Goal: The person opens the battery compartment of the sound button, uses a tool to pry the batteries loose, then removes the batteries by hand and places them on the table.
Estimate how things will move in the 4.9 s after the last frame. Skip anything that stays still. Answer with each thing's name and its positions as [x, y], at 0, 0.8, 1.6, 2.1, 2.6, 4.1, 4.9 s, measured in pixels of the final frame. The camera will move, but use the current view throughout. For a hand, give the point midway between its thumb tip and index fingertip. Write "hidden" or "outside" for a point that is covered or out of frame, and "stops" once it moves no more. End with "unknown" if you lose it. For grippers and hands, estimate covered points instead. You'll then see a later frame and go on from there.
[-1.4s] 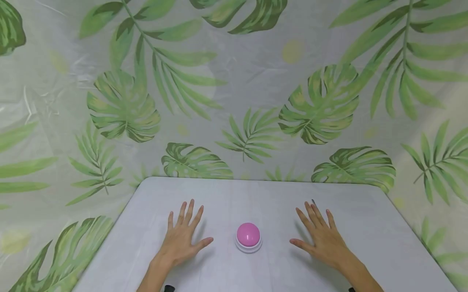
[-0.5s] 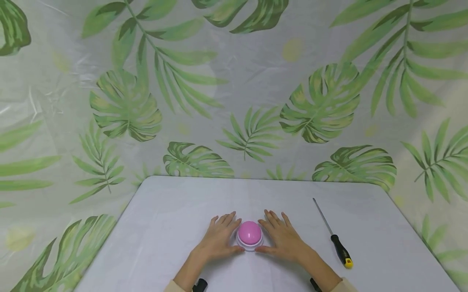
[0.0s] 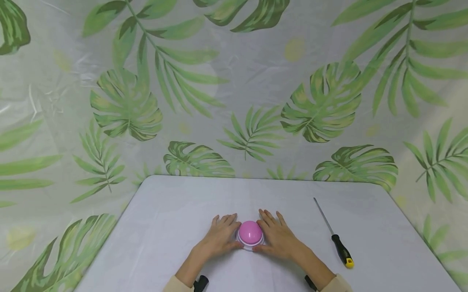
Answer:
pink and white sound button: [250, 234] [254, 228] [259, 235] [254, 227] stops
white battery cover: hidden hidden [255, 224] [246, 222] [246, 222] [250, 233] [254, 234]
left hand: [245, 233] [248, 224] [256, 232] [252, 228] [251, 228] [254, 228] [255, 228]
right hand: [257, 233] [262, 229] [268, 233] [270, 225] [258, 229] stops

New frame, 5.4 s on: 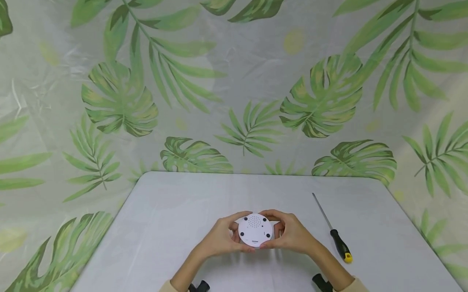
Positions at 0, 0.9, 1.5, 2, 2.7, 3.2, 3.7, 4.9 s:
white battery cover: [255, 237] [254, 238] [251, 239] [249, 239] [249, 239] [248, 235] [247, 238] [270, 226]
right hand: [263, 229] [261, 231] [256, 234] [255, 233] [254, 233] [254, 235] [254, 238] [275, 222]

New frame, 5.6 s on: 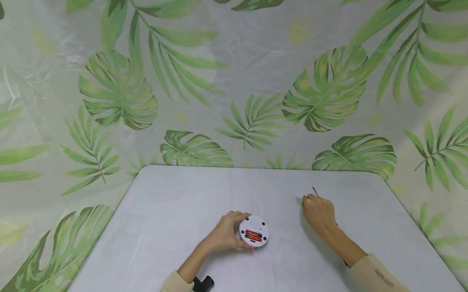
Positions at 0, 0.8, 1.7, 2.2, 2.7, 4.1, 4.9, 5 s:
pink and white sound button: [254, 232] [253, 232] [253, 230] [249, 228] stops
white battery cover: [301, 200] [304, 192] stops
black and yellow screwdriver: [315, 191] [315, 191] [315, 191] [315, 191] [315, 191] [306, 212] [296, 215] [295, 215]
red battery: [254, 234] [254, 234] [253, 233] [249, 229] stops
left hand: [255, 230] [255, 231] [255, 229] [251, 227] stops
right hand: [310, 203] [312, 201] [268, 222] [276, 218] [329, 213] [323, 211] [308, 213] [307, 213]

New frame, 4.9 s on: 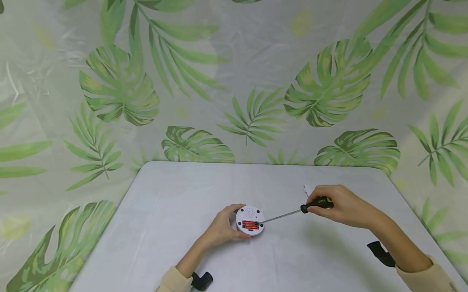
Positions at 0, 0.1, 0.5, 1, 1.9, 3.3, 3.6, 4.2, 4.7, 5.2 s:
black and yellow screwdriver: [298, 211] [297, 211] [292, 209] [304, 212] [307, 219] [307, 216] [309, 215] [305, 218] [302, 217] [296, 212]
right hand: [310, 208] [309, 208] [303, 206] [315, 208] [320, 216] [321, 213] [322, 213] [317, 214] [316, 213] [307, 210]

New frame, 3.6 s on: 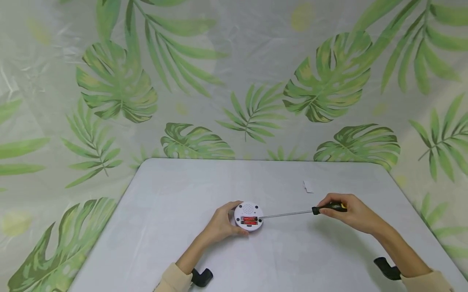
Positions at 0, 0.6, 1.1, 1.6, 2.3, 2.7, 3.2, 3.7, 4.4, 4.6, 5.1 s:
black and yellow screwdriver: [307, 212] [301, 215] [298, 214] [291, 210] [303, 212] [302, 217] stops
right hand: [321, 209] [316, 210] [315, 210] [306, 206] [315, 209] [316, 214] [317, 218] stops

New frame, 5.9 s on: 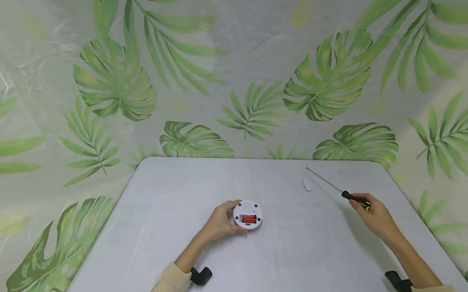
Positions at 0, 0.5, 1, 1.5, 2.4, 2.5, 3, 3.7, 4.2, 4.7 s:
black and yellow screwdriver: [341, 191] [352, 197] [345, 210] [341, 212] [337, 209] stops
red battery: [249, 217] [249, 216] [249, 216] [249, 217] [249, 216] [248, 216] [249, 217] [248, 216] [251, 215] [280, 194]
right hand: [351, 198] [359, 202] [351, 216] [348, 219] [339, 201] [328, 194] [264, 202] [258, 216] [259, 214] [289, 195]

